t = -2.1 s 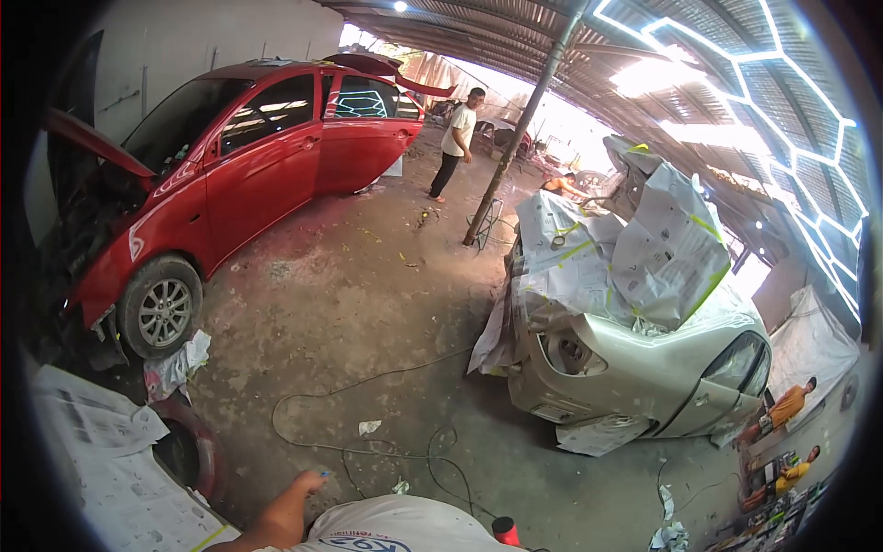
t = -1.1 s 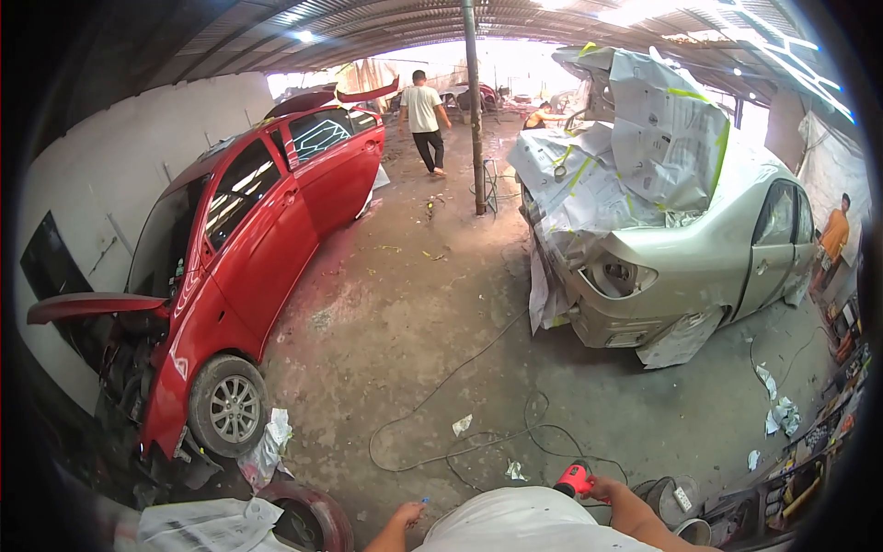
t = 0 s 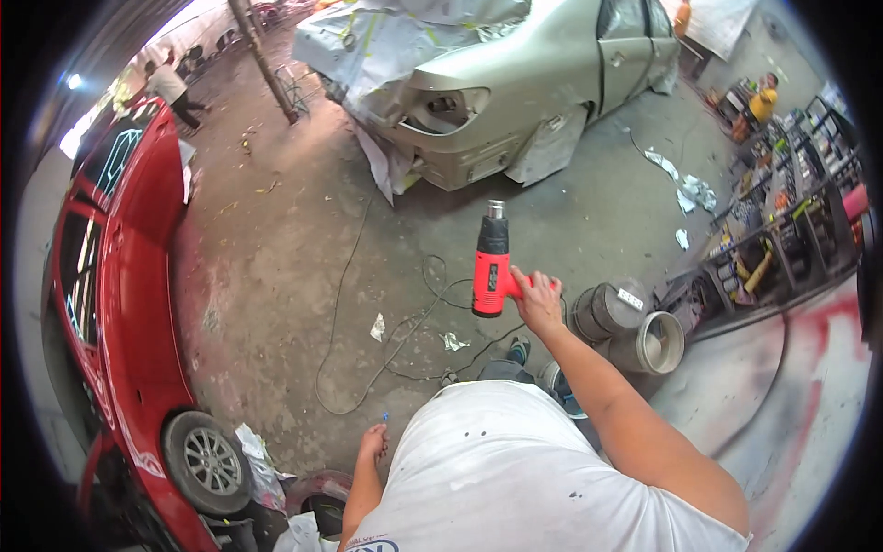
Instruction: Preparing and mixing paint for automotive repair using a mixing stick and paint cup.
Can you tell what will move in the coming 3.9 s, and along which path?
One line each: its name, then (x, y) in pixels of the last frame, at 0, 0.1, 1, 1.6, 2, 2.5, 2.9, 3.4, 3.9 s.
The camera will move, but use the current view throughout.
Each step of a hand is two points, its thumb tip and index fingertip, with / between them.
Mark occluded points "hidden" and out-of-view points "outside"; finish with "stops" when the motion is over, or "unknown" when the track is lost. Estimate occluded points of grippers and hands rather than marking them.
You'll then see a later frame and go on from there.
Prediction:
red heat gun: (491, 276) (489, 273) (597, 306) (634, 284) stops
blue toothbrush: (384, 420) (383, 421) (428, 347) (467, 280) (462, 262) (482, 211) (542, 182) (577, 155) (644, 119)
left hand: (385, 423)/(385, 423) (385, 423)/(384, 424) (428, 350)/(419, 352) (471, 284)/(458, 286) (450, 261)/(448, 267) (474, 208)/(472, 214) (532, 179)/(530, 184) (571, 156)/(572, 157) (640, 119)/(636, 120)
right hand: (520, 296)/(518, 270) (519, 295)/(516, 268) (594, 329)/(605, 324) (618, 310)/(630, 307) (556, 302)/(564, 302) (584, 301)/(588, 308) (593, 255)/(590, 264) (688, 172)/(688, 175) (702, 223)/(698, 224)

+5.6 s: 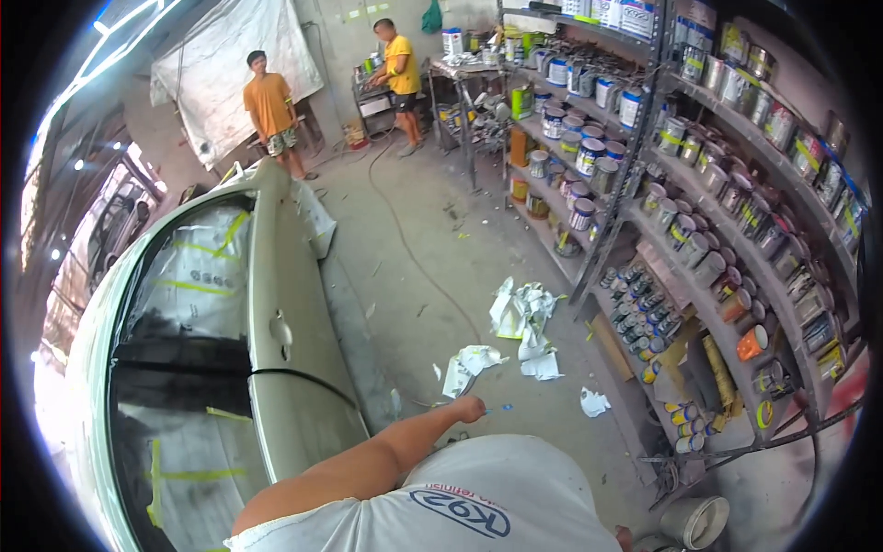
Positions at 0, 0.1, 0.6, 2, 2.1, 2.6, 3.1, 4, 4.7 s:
red heat gun: outside outside outside (612, 525) (608, 527) stops
blue toothbrush: (497, 410) (484, 408) hidden outside outside (506, 551) outside (493, 546) outside
left hand: (488, 413)/(484, 415) (472, 413)/(467, 415) (460, 412)/(456, 418) outside outside outside outside outside outside
right hand: (620, 527)/(616, 524) (623, 518)/(619, 516) (614, 519)/(626, 518) (603, 544)/(613, 536) (601, 547)/(611, 540) outside outside (582, 529)/(590, 527) (602, 542)/(609, 539)

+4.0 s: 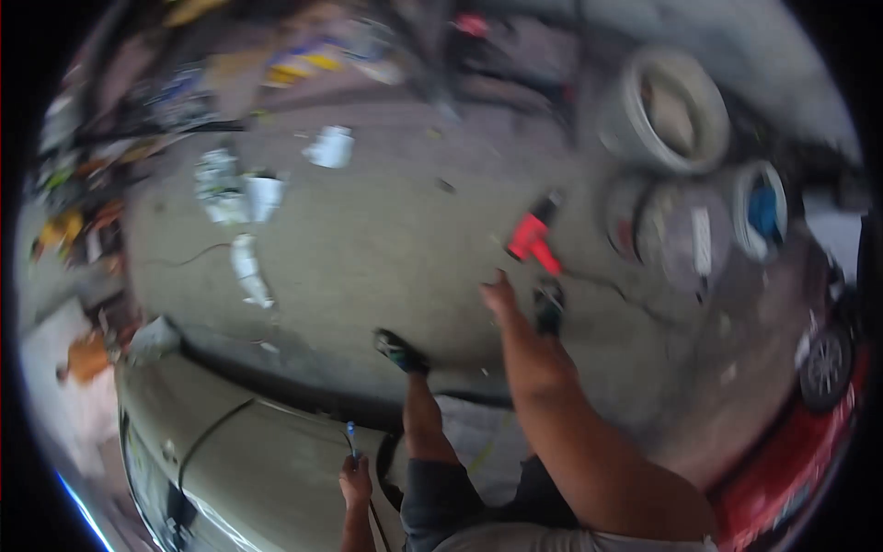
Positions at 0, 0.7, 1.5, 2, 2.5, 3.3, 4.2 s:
red heat gun: (531, 235) (523, 255) (474, 264) (487, 160) (374, 423) (655, 296) (615, 288)
blue toothbrush: (352, 442) (373, 437) (338, 481) (354, 493) (342, 473) (364, 471) (376, 468)
left hand: (366, 460)/(363, 463) (377, 453)/(374, 458) (355, 495)/(357, 490) (360, 501)/(365, 498) (354, 486)/(361, 480) (373, 480)/(379, 478) (387, 480)/(392, 475)
right hand: (488, 279)/(500, 263) (525, 278)/(537, 259) (507, 345)/(525, 291) (511, 243)/(525, 168) (447, 498)/(413, 453) (652, 325)/(658, 319) (615, 320)/(620, 303)

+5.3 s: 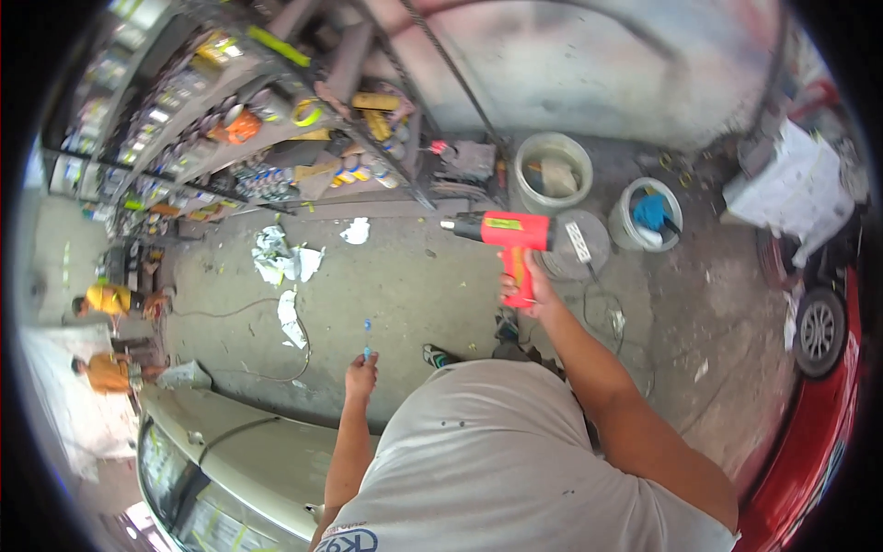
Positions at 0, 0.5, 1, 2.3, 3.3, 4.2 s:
red heat gun: (512, 232) (453, 217) (586, 246) (562, 238) hidden hidden
blue toothbrush: (367, 341) (383, 284) (387, 416) (339, 389) (184, 340) hidden
left hand: (372, 352)/(374, 358) (388, 303)/(396, 309) (398, 425)/(404, 436) (344, 395)/(353, 405) (188, 343)/(193, 342) (123, 302)/(124, 299)
right hand: (529, 250)/(500, 256) (476, 239)/(466, 235) (579, 251)/(581, 237) (458, 259)/(460, 244) (238, 251)/(237, 243) (202, 252)/(204, 252)

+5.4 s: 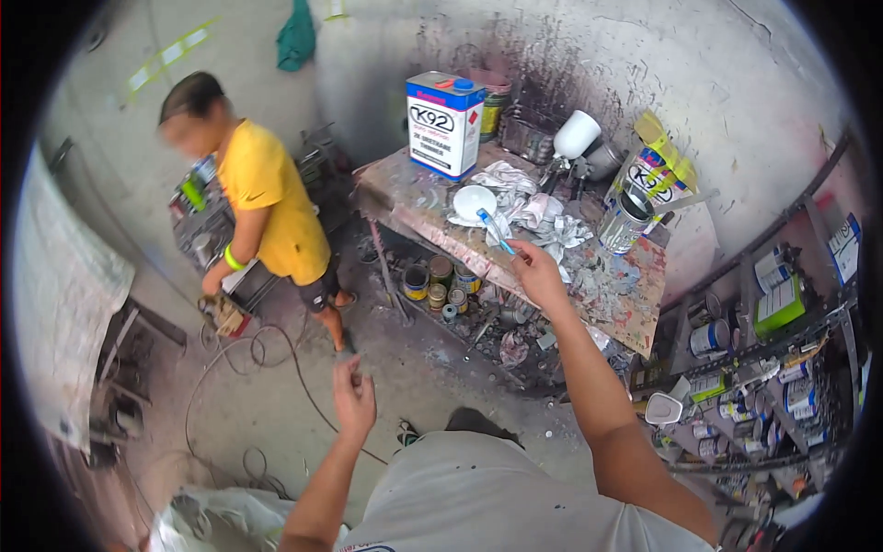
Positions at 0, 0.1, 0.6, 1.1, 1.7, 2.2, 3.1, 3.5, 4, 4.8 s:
blue toothbrush: (495, 232) (512, 219) (540, 198) hidden hidden hidden (501, 217) (431, 182) (360, 191) (299, 200)
white round paint cup lid: (473, 203) (473, 203) (485, 202) (396, 160) (353, 111) (364, 116) (405, 156) (404, 184) (353, 202) (284, 210)
K92 thinner can with blue cap: (444, 126) (444, 126) (444, 126) (444, 126) (404, 106) (398, 105) (445, 116) stops
left hand: (371, 378)/(363, 362) (386, 315)/(381, 297) (487, 215)/(481, 186) (372, 142)/(410, 145) (337, 102)/(359, 101) (351, 108)/(370, 104) (392, 143)/(417, 147) (382, 173)/(411, 169) (332, 193)/(358, 187) (267, 205)/(286, 197)
right hand: (516, 259)/(513, 244) (527, 240)/(525, 222) (556, 222)/(552, 207) (484, 174)/(514, 141) (408, 103)/(414, 57) (396, 100)/(404, 59) (513, 229)/(518, 225) (457, 192)/(453, 185) (380, 185)/(373, 183) (317, 194)/(312, 193)

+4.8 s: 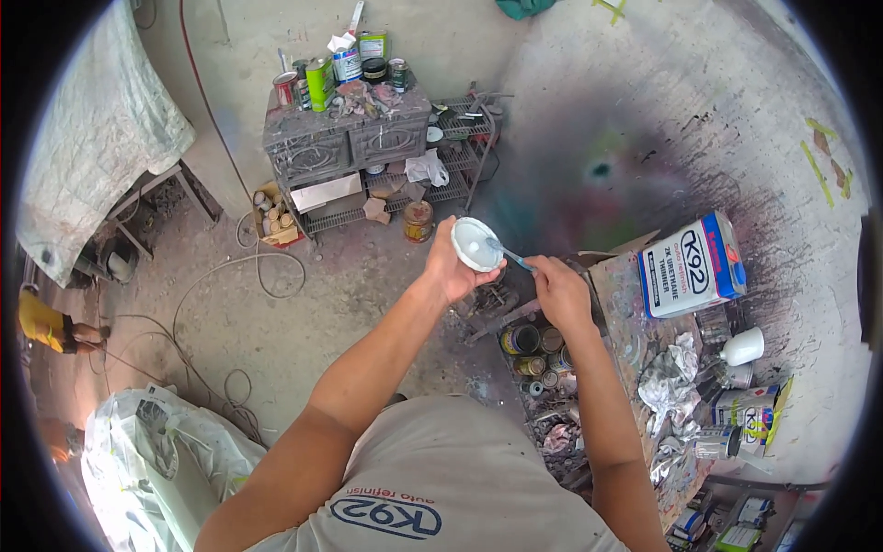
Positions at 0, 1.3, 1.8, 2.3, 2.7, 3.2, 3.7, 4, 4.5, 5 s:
blue toothbrush: (510, 255) (493, 245) (494, 259) (496, 273) (512, 303) (534, 304) (508, 304) (524, 309) (531, 308) (550, 297)
white round paint cup lid: (476, 244) (484, 262) (489, 263) (496, 264) (487, 254) (498, 254) (507, 260) (508, 259) (520, 270) (514, 282)
left hand: (454, 220)/(490, 231) (463, 231)/(499, 241) (469, 238)/(506, 246) (475, 240)/(507, 239) (467, 237)/(503, 236) (477, 236)/(507, 227) (485, 240)/(513, 231) (487, 241)/(515, 231) (504, 249)/(532, 244) (495, 259)/(527, 264)
right hand: (542, 271)/(535, 262) (509, 279)/(505, 266) (519, 286)/(516, 274) (519, 307)/(515, 293) (519, 329)/(518, 314) (542, 332)/(542, 319) (525, 342)/(524, 327) (546, 346)/(544, 331) (547, 333)/(547, 320) (568, 324)/(564, 313)

